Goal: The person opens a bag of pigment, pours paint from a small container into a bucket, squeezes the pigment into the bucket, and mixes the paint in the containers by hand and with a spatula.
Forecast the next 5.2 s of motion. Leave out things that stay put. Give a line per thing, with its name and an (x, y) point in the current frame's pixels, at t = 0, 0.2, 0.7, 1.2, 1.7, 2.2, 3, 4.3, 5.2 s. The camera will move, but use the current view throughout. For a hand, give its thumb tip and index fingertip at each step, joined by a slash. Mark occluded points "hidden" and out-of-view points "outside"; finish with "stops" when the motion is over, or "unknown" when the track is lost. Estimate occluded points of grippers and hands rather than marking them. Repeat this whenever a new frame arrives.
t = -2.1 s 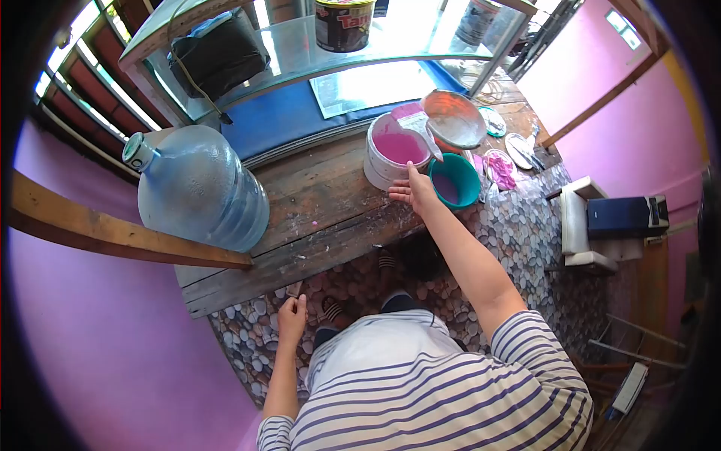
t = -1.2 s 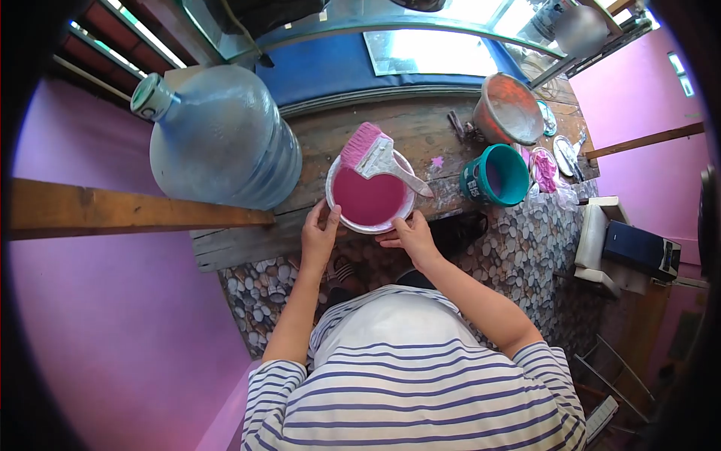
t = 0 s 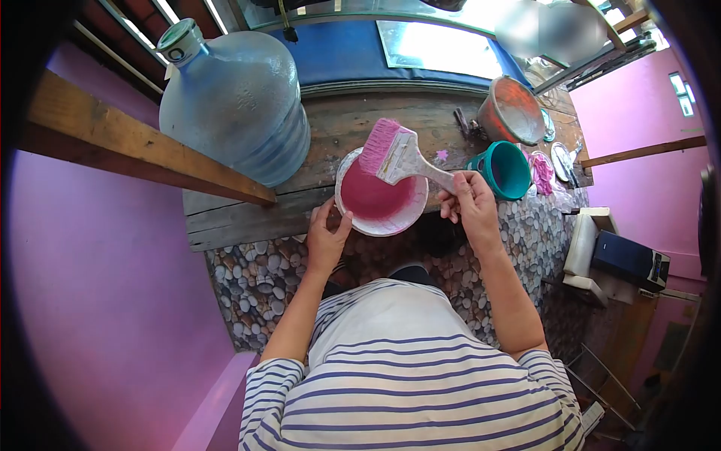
white bucket of pink paint: (381, 192) (380, 179) (378, 168) stops
wide paintbrush with pink bristles: (402, 158) (417, 150) (462, 163) (455, 180) (474, 169) (503, 157) stops
clear plastic bag with pink pigment: (546, 180) (546, 180) (546, 180) (546, 180) (546, 180) (546, 180) (548, 176) (564, 174) (430, 232)
left hand: (352, 214)/(337, 197) (351, 200)/(339, 187) (349, 185)/(340, 178) (349, 183)/(340, 177) (347, 183)/(337, 176) (343, 184)/(333, 178) (334, 185)/(326, 180) (305, 168)/(304, 165) (418, 213)/(415, 199)
right hand: (459, 175)/(451, 182) (474, 176)/(462, 181) (485, 202)/(475, 196) (474, 214)/(467, 208) (495, 203)/(488, 197) (517, 188)/(519, 194) (543, 174)/(546, 176) (577, 161)/(577, 162) (434, 218)/(450, 203)

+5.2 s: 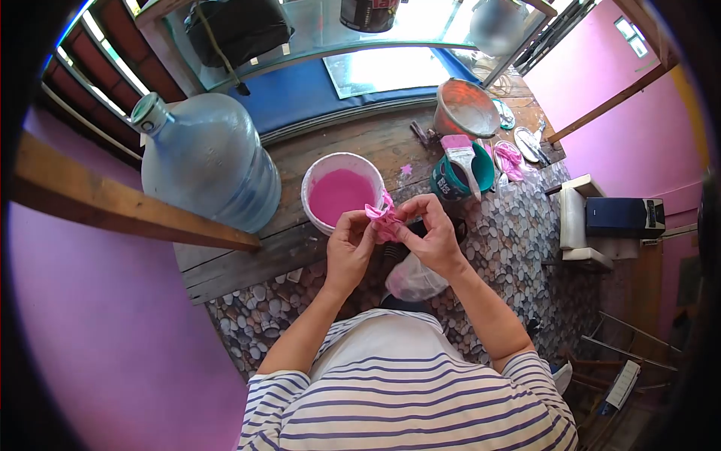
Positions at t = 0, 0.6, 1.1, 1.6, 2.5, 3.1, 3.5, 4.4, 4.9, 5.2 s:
clear plastic bag with pink pigment: (395, 240) (397, 240) (390, 234) (399, 232) (413, 218) (410, 193) (409, 199) (404, 201) (409, 209) (410, 197)
left hand: (379, 226)/(375, 214) (370, 224)/(355, 205) (381, 218)/(378, 210) (386, 218)/(379, 211) (402, 211)/(396, 206) (404, 212)/(398, 211) (400, 203)/(399, 201) (400, 204)/(398, 204) (392, 205)/(389, 203) (396, 205)/(392, 201)
right hand: (395, 227)/(406, 210) (394, 233)/(404, 220) (395, 221)/(396, 208) (401, 219)/(406, 212) (420, 202)/(422, 198) (412, 204)/(413, 199) (412, 201)/(413, 197) (409, 206)/(411, 201) (415, 206)/(420, 201) (414, 208)/(421, 198)

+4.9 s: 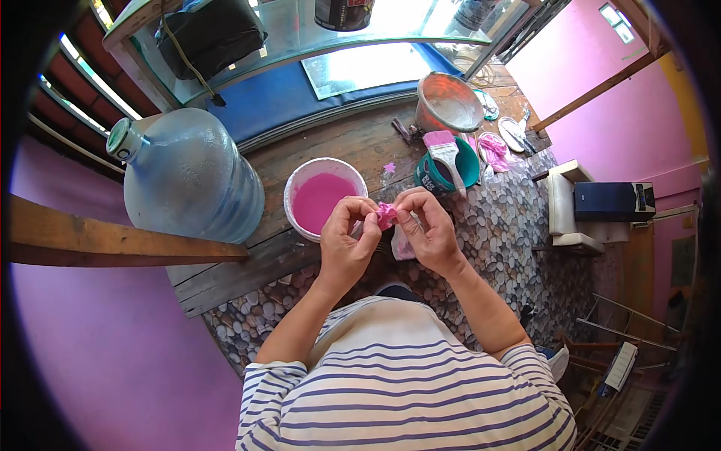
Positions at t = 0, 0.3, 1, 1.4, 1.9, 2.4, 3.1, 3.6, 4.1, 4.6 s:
clear plastic bag with pink pigment: (391, 221) (391, 208) (399, 204) (405, 213) (402, 205) (410, 221) (417, 219) (417, 217) (412, 220) (410, 224)
left hand: (374, 216)/(371, 214) (378, 216)/(374, 212) (390, 218)/(386, 212) (394, 215)/(390, 208) (398, 217)/(395, 210) (401, 215)/(399, 211) (410, 218)/(409, 208) (410, 216)/(410, 208) (403, 214)/(404, 211) (399, 205)/(402, 202)
right hand: (397, 216)/(402, 210) (396, 217)/(403, 207) (409, 216)/(421, 212) (411, 218)/(423, 209) (412, 221)/(417, 202) (418, 210)/(420, 203) (421, 215)/(420, 205) (422, 217)/(420, 209) (415, 216)/(416, 210) (417, 210)/(411, 205)

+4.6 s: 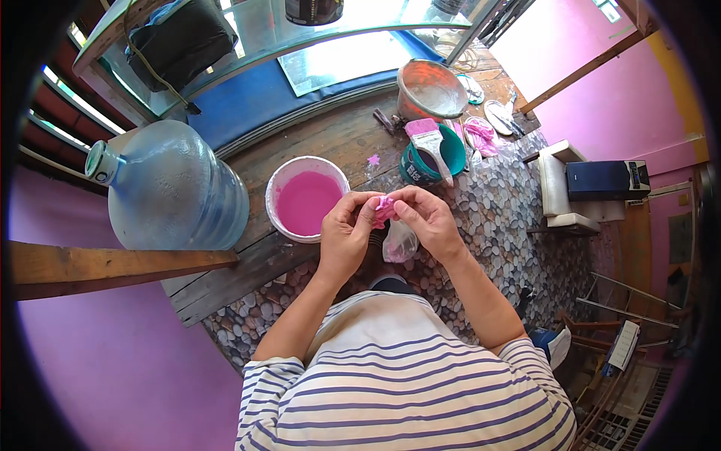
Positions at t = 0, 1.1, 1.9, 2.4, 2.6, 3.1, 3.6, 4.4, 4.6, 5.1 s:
clear plastic bag with pink pigment: (391, 221) (386, 213) (380, 200) (377, 169) (379, 180) (381, 178) (385, 176) (385, 187) (388, 186) (393, 186)
left hand: (378, 203)/(381, 199) (375, 201)/(373, 201) (357, 190)/(357, 188) (375, 196)/(375, 192) (376, 193)/(376, 190) (391, 206)/(389, 195) (396, 211)/(397, 201) (385, 197)/(382, 194) (378, 194)/(374, 193) (374, 194)/(373, 194)
right hand: (397, 206)/(391, 201) (390, 204)/(390, 200) (399, 186)/(399, 184) (392, 183)/(393, 178) (391, 186)/(390, 180) (402, 195)/(408, 190) (405, 195)/(413, 188) (408, 190)/(418, 186) (412, 187)/(422, 185) (420, 181)/(430, 181)

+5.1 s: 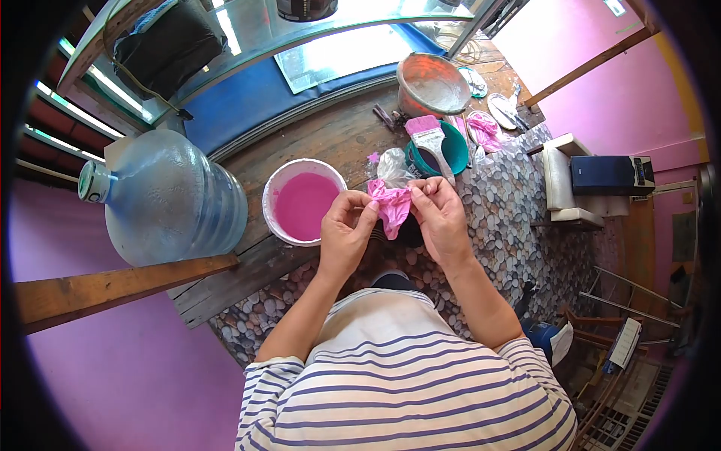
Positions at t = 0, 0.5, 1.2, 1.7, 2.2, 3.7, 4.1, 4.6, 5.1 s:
wide paintbrush with pink bristles: (428, 139) (428, 139) (428, 139) (428, 139) (428, 139) (476, 130) (486, 137) stops
clear plastic bag with pink pigment: (391, 195) (388, 194) (389, 188) (388, 187) (395, 189) (415, 182) (427, 174) (425, 168) (416, 174)
left hand: (371, 204)/(370, 203) (385, 209)/(382, 203) (390, 197)/(393, 198) (389, 194)/(393, 198) (391, 204)/(391, 200) (414, 207)/(414, 204) (427, 198)/(426, 195) (427, 191)/(426, 188) (421, 193)/(419, 191)
right hand: (419, 190)/(430, 189) (417, 196)/(427, 191) (414, 205)/(428, 196) (419, 201)/(434, 196) (420, 203)/(437, 200) (475, 156)/(481, 155) (480, 152)/(488, 154) (470, 139)/(470, 144) (466, 149)/(460, 144)

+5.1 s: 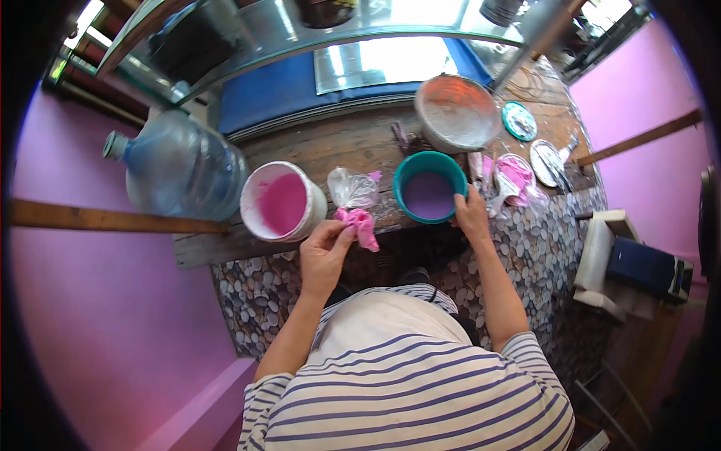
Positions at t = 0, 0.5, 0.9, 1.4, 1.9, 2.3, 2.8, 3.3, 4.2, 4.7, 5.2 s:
small teal bucket: (430, 187) (434, 175) (361, 146) (242, 158) (217, 160) (209, 160) (202, 159) (195, 159) stops
clear plastic bag with pink pigment: (355, 209) (263, 163) (191, 188) (198, 212) (198, 210) (199, 206) (197, 203) stops
left hand: (352, 230)/(353, 227) (251, 180)/(257, 169) (186, 198)/(189, 190) (198, 222)/(200, 218) (201, 221)/(202, 217) (203, 219)/(204, 214) (202, 214)/(204, 210) stops
right hand: (461, 194)/(458, 187) (470, 185)/(476, 159) (407, 141)/(406, 92) (249, 146)/(246, 100) (205, 144)/(201, 99) (190, 149)/(187, 104) (181, 148)/(176, 103) (173, 150)/(164, 106) (169, 153)/(161, 111) stops

